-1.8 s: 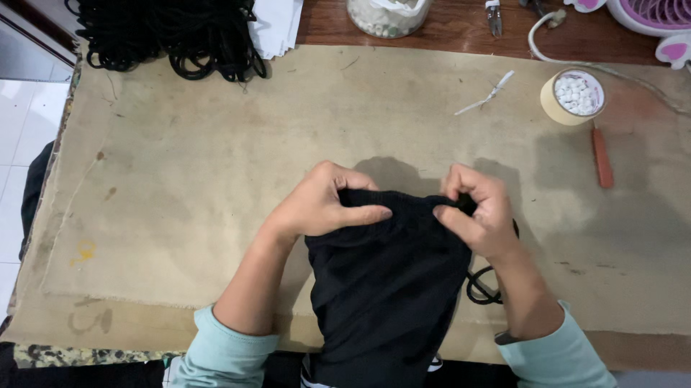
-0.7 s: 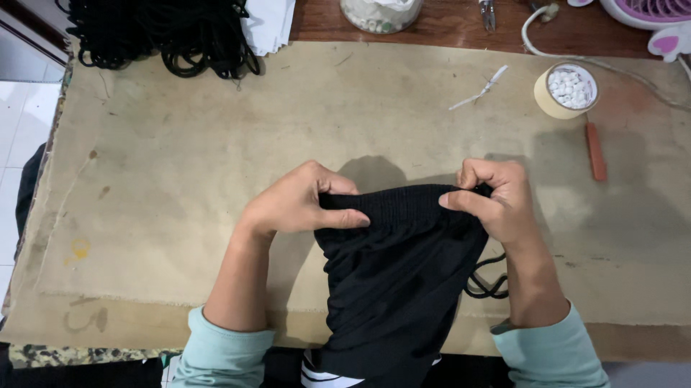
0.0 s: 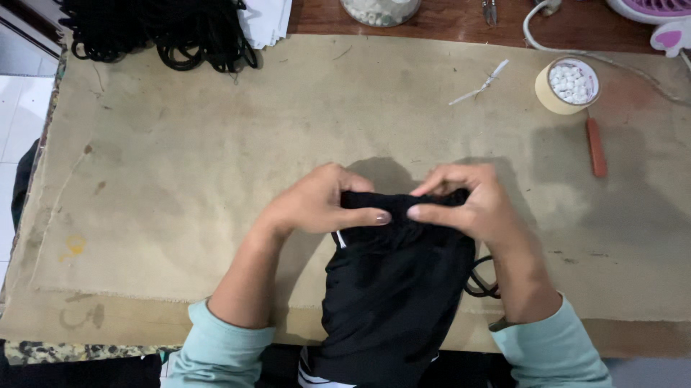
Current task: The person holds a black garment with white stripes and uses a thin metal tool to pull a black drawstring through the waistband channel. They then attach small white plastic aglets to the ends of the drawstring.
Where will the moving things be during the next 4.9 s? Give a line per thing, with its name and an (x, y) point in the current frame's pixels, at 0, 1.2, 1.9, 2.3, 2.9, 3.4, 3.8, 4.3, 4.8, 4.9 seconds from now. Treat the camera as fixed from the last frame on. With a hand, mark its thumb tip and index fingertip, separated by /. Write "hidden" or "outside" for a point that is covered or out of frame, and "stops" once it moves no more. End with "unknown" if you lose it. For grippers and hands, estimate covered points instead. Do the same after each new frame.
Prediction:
black garment with white stripes: (394, 286) (403, 288) (404, 286) (401, 274) (504, 310) (390, 358) (415, 290) (407, 267) (408, 281) (407, 280)
left hand: (384, 213)/(370, 217) (386, 215)/(373, 220) (387, 209)/(376, 217) (359, 178)/(356, 188) (375, 223)/(352, 236) outside (440, 162)/(421, 176) (403, 181)/(403, 169) (386, 215)/(361, 221) (384, 216)/(341, 213)
right hand: (409, 214)/(418, 198) (429, 210)/(435, 197) (426, 208)/(430, 195) (477, 191)/(451, 158) outside (393, 201)/(388, 183) (523, 150)/(461, 134) (458, 185)/(445, 191) (464, 202)/(509, 205) (463, 201)/(510, 203)

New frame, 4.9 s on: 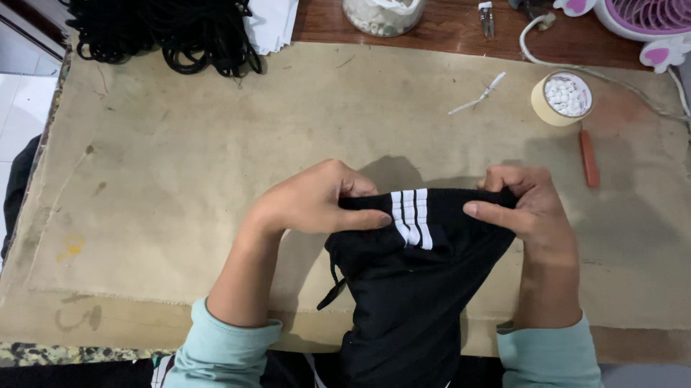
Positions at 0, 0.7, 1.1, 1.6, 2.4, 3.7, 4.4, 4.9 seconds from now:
black garment with white stripes: (408, 283) (406, 287) (406, 287) (408, 286) (405, 290) (407, 292) (412, 320) (457, 379)
black drawstring: (334, 289) (334, 289) (334, 289) (334, 289) (334, 289) (334, 289) (334, 289) (326, 313)
left hand: (386, 219)/(344, 216) (398, 216)/(401, 220) (400, 222)/(401, 227) (403, 221)/(391, 231) (414, 220)/(407, 224) (414, 216)/(404, 227) (342, 256)/(339, 266) (545, 324)/(533, 312)
right hand: (463, 206)/(509, 209) (463, 211)/(502, 215) (462, 212)/(501, 213) (464, 212)/(517, 207) (446, 201)/(464, 209) (443, 221)/(451, 207) (543, 304)/(510, 269) (631, 352)/(612, 339)

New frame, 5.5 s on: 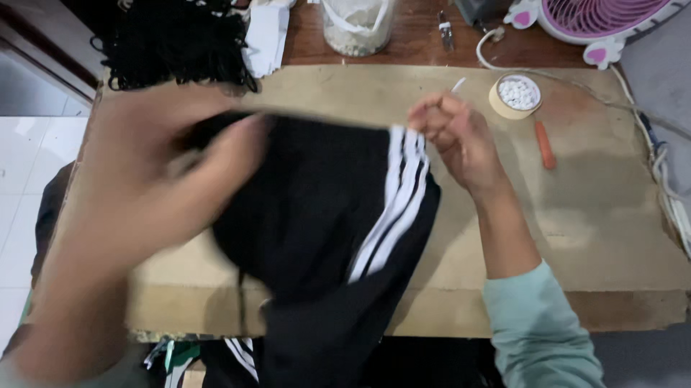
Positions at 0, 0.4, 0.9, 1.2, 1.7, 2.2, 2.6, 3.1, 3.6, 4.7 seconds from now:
black garment with white stripes: (329, 237) (356, 248) (353, 241) (355, 243) (355, 243) (355, 247) (355, 247) (360, 246) (361, 243) (380, 243)
left hand: (333, 145)/(324, 153) (391, 154)/(390, 155) (351, 194)/(349, 177) (356, 184)/(353, 182) (335, 144)/(339, 175) (362, 181)/(357, 181) (353, 172)/(362, 178) (371, 168)/(380, 153) (359, 144)/(356, 146) (374, 157)/(368, 163)
right hand: (462, 112)/(411, 114) (406, 173)/(406, 171) (408, 178)/(410, 174) (417, 178)/(428, 178) (420, 178)/(431, 179) (406, 178)/(415, 181) (417, 182)/(421, 180) (405, 177)/(410, 176) (405, 166)/(408, 169) (401, 165)/(418, 192)

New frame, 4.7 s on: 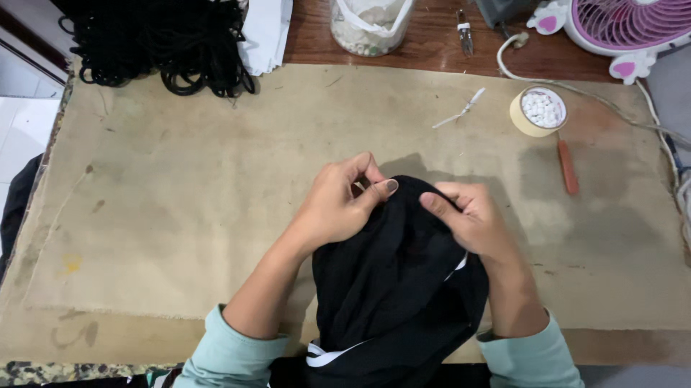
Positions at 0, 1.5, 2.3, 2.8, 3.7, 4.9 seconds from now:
black garment with white stripes: (394, 282) (400, 285) (392, 287) (390, 288) (394, 292) (395, 297)
thin metal threading tool: hidden (302, 148) (329, 150) (325, 142) (386, 149) hidden
left hand: (391, 183)/(384, 190) (266, 119)/(294, 149) (385, 200)/(379, 190) (375, 190)/(377, 189) (393, 201)/(382, 214) (371, 209)/(374, 231)
right hand: (421, 193)/(438, 223) (445, 203)/(431, 200) (409, 204)/(417, 196) (409, 203)/(418, 197) (414, 214)/(424, 206) (419, 221)/(428, 212)

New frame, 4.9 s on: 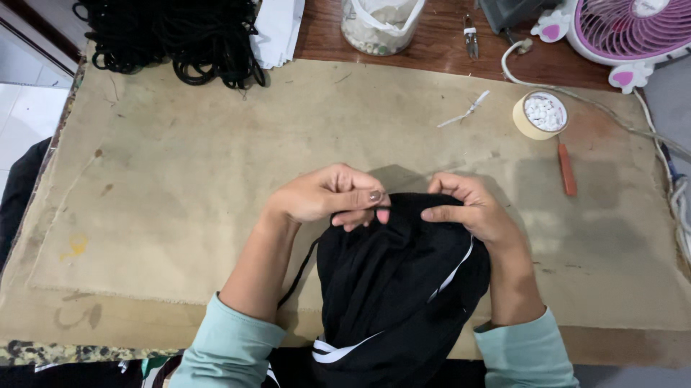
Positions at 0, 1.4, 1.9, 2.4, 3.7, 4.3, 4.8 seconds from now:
black garment with white stripes: (397, 289) (402, 284) (415, 352) (440, 346) (425, 287) (429, 295) (407, 287)
black drawstring: (304, 264) hidden (281, 297) hidden (318, 174) (334, 149) (321, 160)
thin metal threading tool: hidden (414, 136) hidden hidden (264, 112) (281, 103) (253, 110)
left hand: (379, 198)/(382, 221) (419, 196)/(389, 186) (295, 325)/(238, 327) (245, 288)/(204, 288) (301, 152)/(284, 152) (305, 108)/(321, 94) (239, 84)/(252, 66)
right hand: (423, 215)/(431, 206) (434, 204)/(441, 196) outside/(544, 374) (617, 260)/(631, 272) (526, 220)/(526, 236) (463, 202)/(463, 187) (348, 190)/(351, 190)

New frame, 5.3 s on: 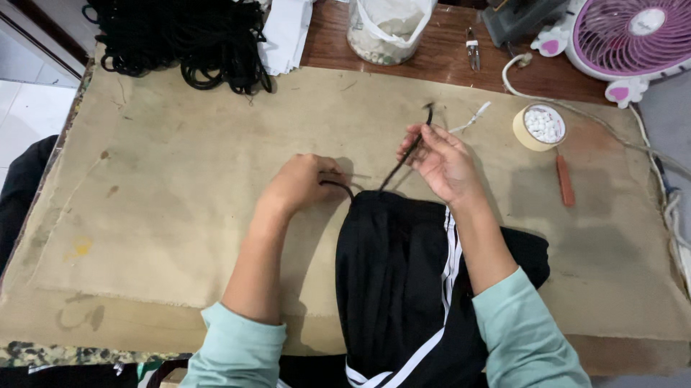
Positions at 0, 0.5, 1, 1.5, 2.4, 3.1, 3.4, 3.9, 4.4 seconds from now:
black drawstring: (397, 167) (322, 184) (324, 164) (321, 169) (333, 171) (394, 153) (394, 163) (399, 170) (347, 143)
thin metal threading tool: (343, 175) (322, 159) (284, 107) (345, 121) (476, 151) stops
small white plastic aglet: hidden hidden hidden hidden hidden hidden hidden (538, 111) (402, 158)
left hand: (341, 193)/(346, 181) (318, 172)/(318, 182) (281, 123)/(291, 129) (272, 108)/(280, 96) (320, 162)/(313, 166) (391, 164)/(397, 137) (385, 156)/(401, 144) (396, 169)/(396, 154) (401, 161)/(405, 159)
right hand: (425, 130)/(412, 128) (372, 205)/(362, 190) (384, 210)/(386, 208) (371, 171)/(374, 145) (535, 130)/(538, 128) (542, 131)/(543, 122) (540, 132)/(543, 123) (533, 112)/(541, 108) (398, 159)/(403, 150)

